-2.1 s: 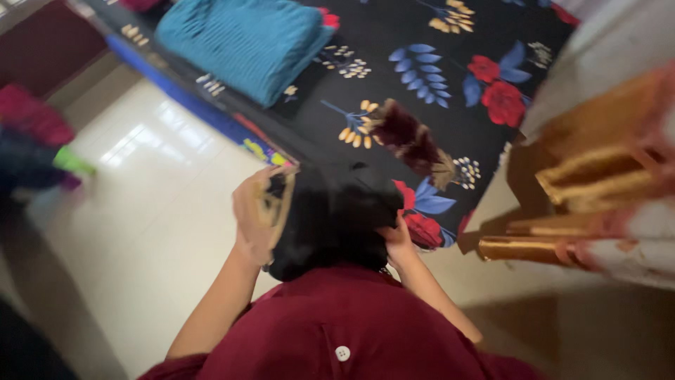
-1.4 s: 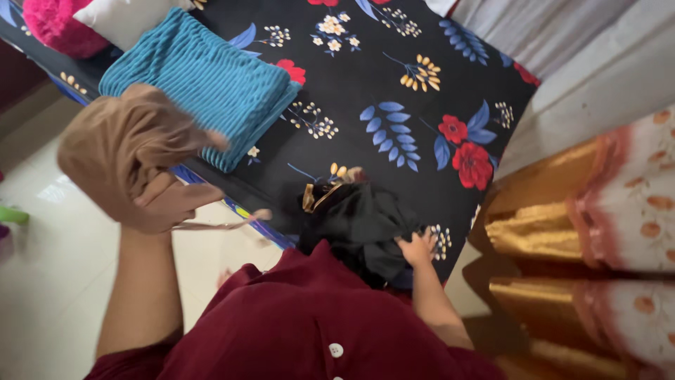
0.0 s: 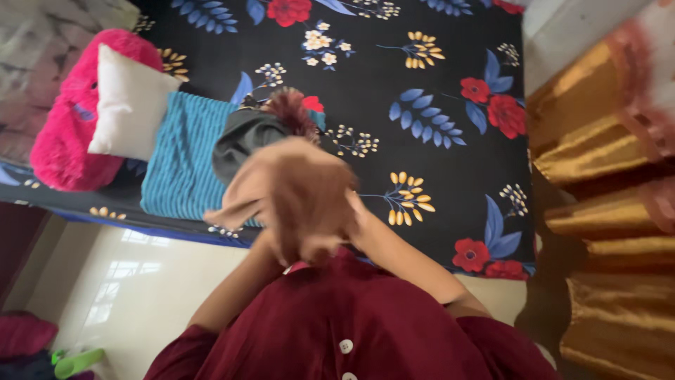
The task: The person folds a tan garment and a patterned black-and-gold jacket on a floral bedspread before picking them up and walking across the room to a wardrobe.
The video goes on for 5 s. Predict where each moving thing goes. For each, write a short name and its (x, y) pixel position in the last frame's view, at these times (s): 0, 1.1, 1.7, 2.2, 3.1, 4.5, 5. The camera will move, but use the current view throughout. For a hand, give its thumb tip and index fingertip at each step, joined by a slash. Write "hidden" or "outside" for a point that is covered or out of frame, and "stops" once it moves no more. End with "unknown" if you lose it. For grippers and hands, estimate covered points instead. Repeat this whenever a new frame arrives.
tan garment: (295, 198) (482, 217) (509, 236) (408, 219) (434, 205) (394, 217) (385, 207)
left hand: (319, 201)/(325, 183) (493, 195)/(491, 175) (363, 201)/(393, 180) (387, 157)/(402, 152) (269, 183)/(290, 170) (218, 191)/(226, 183) (170, 162)/(173, 154)
right hand: (332, 195)/(302, 212) (475, 263)/(488, 210) (654, 218)/(610, 216) (441, 250)/(441, 260) (611, 141)/(597, 142) (564, 165)/(563, 159) (600, 153)/(620, 144)

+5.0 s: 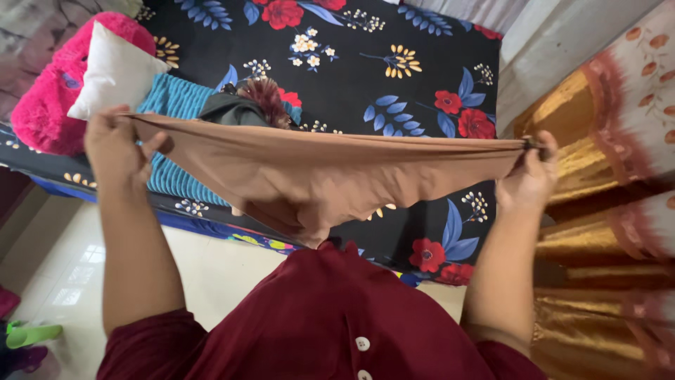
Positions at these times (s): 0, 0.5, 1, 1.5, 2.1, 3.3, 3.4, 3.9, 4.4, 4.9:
tan garment: (322, 174) (344, 223) (372, 213) (349, 192) (317, 157) (445, 32) (420, 75) (377, 192) (379, 175) (377, 170)
left hand: (123, 110)/(128, 104) (240, 88)/(233, 78) (406, 131)/(422, 114) (382, 93)/(382, 83) (227, 45)/(222, 35) (337, 21)/(338, 22) (329, 99)/(332, 95) (316, 249)/(317, 246) (336, 159)/(336, 159) (347, 119)/(346, 119)
right hand: (529, 145)/(544, 136) (508, 141)/(508, 135) (420, 134)/(426, 112) (378, 178)/(387, 178) (382, 200)/(403, 196) (540, 60)/(548, 59) (500, 125)/(497, 125) (424, 289)/(425, 287) (432, 188)/(431, 186) (422, 147)/(426, 152)

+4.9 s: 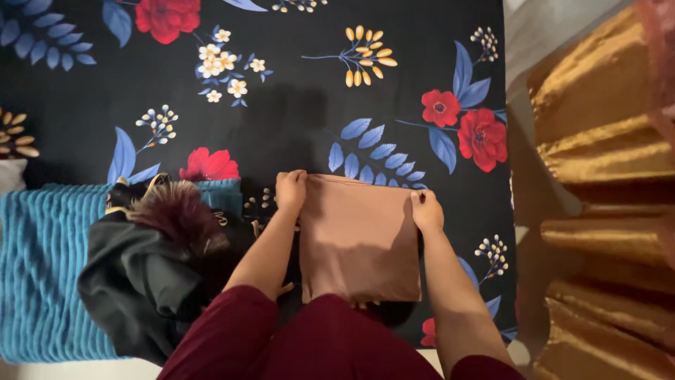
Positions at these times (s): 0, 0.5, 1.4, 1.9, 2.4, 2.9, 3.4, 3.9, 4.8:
tan garment: (359, 239) (361, 238) (369, 280) (372, 264) (371, 262) (369, 263) (377, 288) (301, 207) (282, 165)
black-and-gold patterned garment: (148, 280) (148, 280) (148, 280) (148, 280) (148, 280) (148, 280) (148, 280) (148, 280) outside
maroon feather duster: (185, 220) (185, 220) (185, 220) (185, 220) (185, 220) (185, 220) (185, 220) (185, 220) (196, 328)
left hand: (304, 172)/(302, 170) (312, 172)/(307, 167) (306, 340)/(318, 333) (325, 252)/(311, 234) (333, 234)/(315, 232) (307, 228)/(303, 231) (327, 271)/(331, 268) (226, 187)/(232, 170) outside
right hand: (412, 192)/(419, 193) (399, 212)/(398, 206) (426, 332)/(423, 328) (420, 267)/(424, 270) (420, 255)/(433, 259) (425, 255)/(434, 254) (436, 279)/(430, 277) (368, 198)/(371, 187) (270, 343)/(271, 330)

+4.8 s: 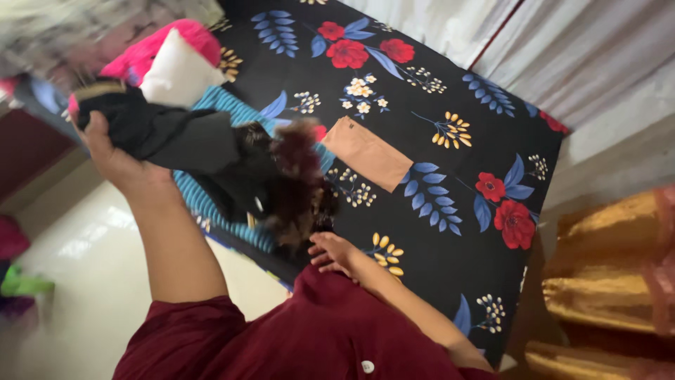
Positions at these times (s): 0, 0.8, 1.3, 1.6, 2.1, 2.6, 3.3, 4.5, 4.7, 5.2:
black-and-gold patterned garment: (190, 148) (231, 372) outside outside outside outside outside outside outside outside
maroon feather duster: (295, 185) (342, 268) (281, 289) (261, 186) (251, 186) stops
left hand: (111, 126)/(109, 109) outside outside outside outside outside outside outside outside outside
right hand: (316, 236)/(313, 238) (335, 266)/(348, 267) (278, 300)/(290, 288) (244, 237)/(266, 221) outside outside outside outside (44, 379)/(57, 374) (211, 355)/(196, 352)

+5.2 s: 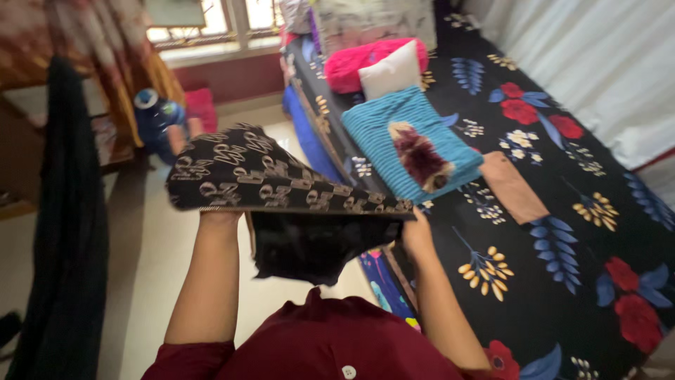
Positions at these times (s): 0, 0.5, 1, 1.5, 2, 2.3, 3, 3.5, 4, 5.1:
black-and-gold patterned garment: (295, 211) (420, 296) (474, 315) (519, 324) (468, 285) (491, 235) (576, 316) (564, 323) (521, 304) (511, 274)
left hand: (203, 148)/(205, 126) (408, 293)/(404, 285) (411, 304)/(409, 292) (405, 293)/(404, 271) (345, 221)/(335, 209) (342, 169)/(345, 161) (539, 355)/(554, 347) (427, 258)/(437, 253) (493, 246)/(481, 249) (460, 243)/(454, 235)
right hand: (402, 205)/(390, 201) (439, 255)/(417, 259) (550, 306)/(504, 301) outside/(670, 346) outside outside (544, 364)/(546, 350) outside (565, 370)/outside (533, 335)/(522, 311)

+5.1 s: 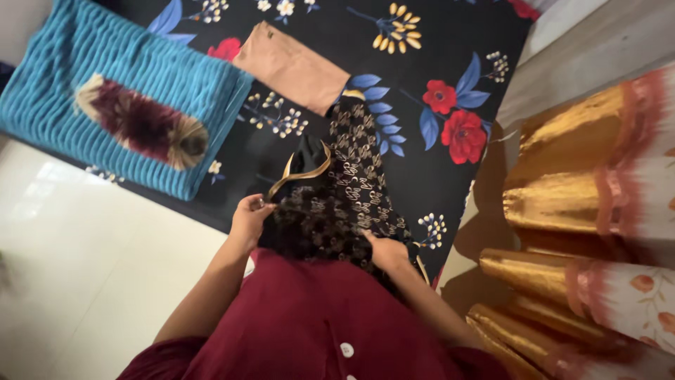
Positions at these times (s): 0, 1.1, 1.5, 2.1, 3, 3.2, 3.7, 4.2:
black-and-gold patterned garment: (337, 201) (332, 195) (350, 189) stops
left hand: (270, 205)/(263, 196) (296, 189)/(291, 186) (316, 207)/(308, 180) (312, 218)/(303, 186) (307, 217)/(302, 194) (313, 220)/(316, 212) (308, 222)/(310, 218) (306, 224)/(306, 200)
right hand: (376, 252)/(364, 228) (314, 205)/(323, 191) (322, 209)/(329, 211) (317, 224)/(318, 222) (320, 215)/(318, 211) (319, 217)/(322, 213) (312, 224)/(315, 221) (316, 225)/(313, 220)

